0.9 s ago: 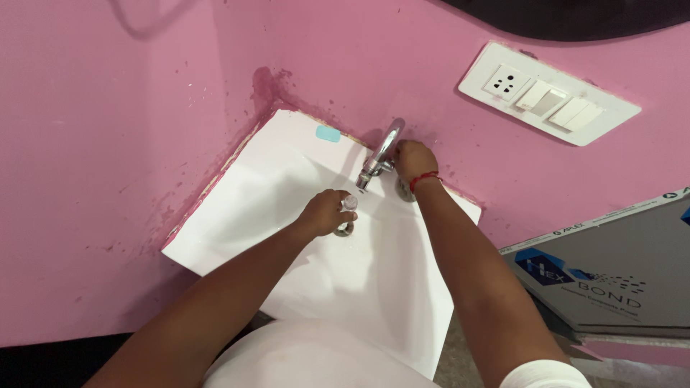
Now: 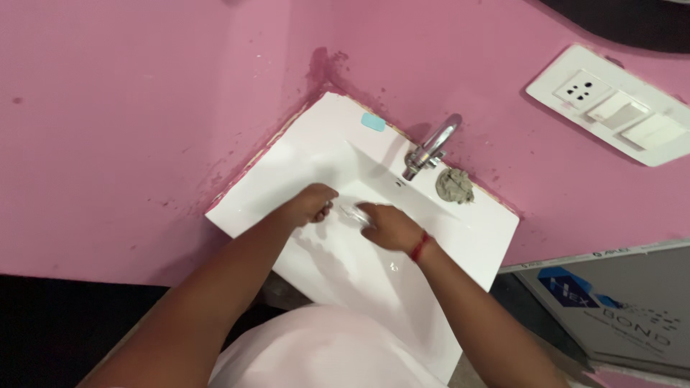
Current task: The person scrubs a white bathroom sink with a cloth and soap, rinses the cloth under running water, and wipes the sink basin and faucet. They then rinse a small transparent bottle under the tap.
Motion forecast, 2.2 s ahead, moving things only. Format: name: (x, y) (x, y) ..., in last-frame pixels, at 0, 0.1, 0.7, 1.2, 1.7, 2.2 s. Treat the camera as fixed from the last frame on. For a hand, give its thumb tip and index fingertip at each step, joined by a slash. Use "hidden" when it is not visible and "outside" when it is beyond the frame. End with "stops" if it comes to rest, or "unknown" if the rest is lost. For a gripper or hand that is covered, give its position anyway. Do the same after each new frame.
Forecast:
small transparent bottle: (357, 216) (331, 195) (297, 183) (328, 204) (358, 226) (389, 247)
small bottle cap: (327, 207) (322, 203) (289, 181) (305, 192) (323, 205) (344, 220)
left hand: (334, 195)/(336, 198) (323, 182)/(326, 183) (292, 186)/(292, 185) (314, 200)/(316, 197) (344, 228)/(353, 218) (351, 230)/(356, 221)
right hand: (365, 230)/(358, 205) (348, 207)/(336, 188) (321, 187)/(314, 184) (393, 208)/(393, 210) (416, 278)/(412, 261) (394, 270)/(390, 253)

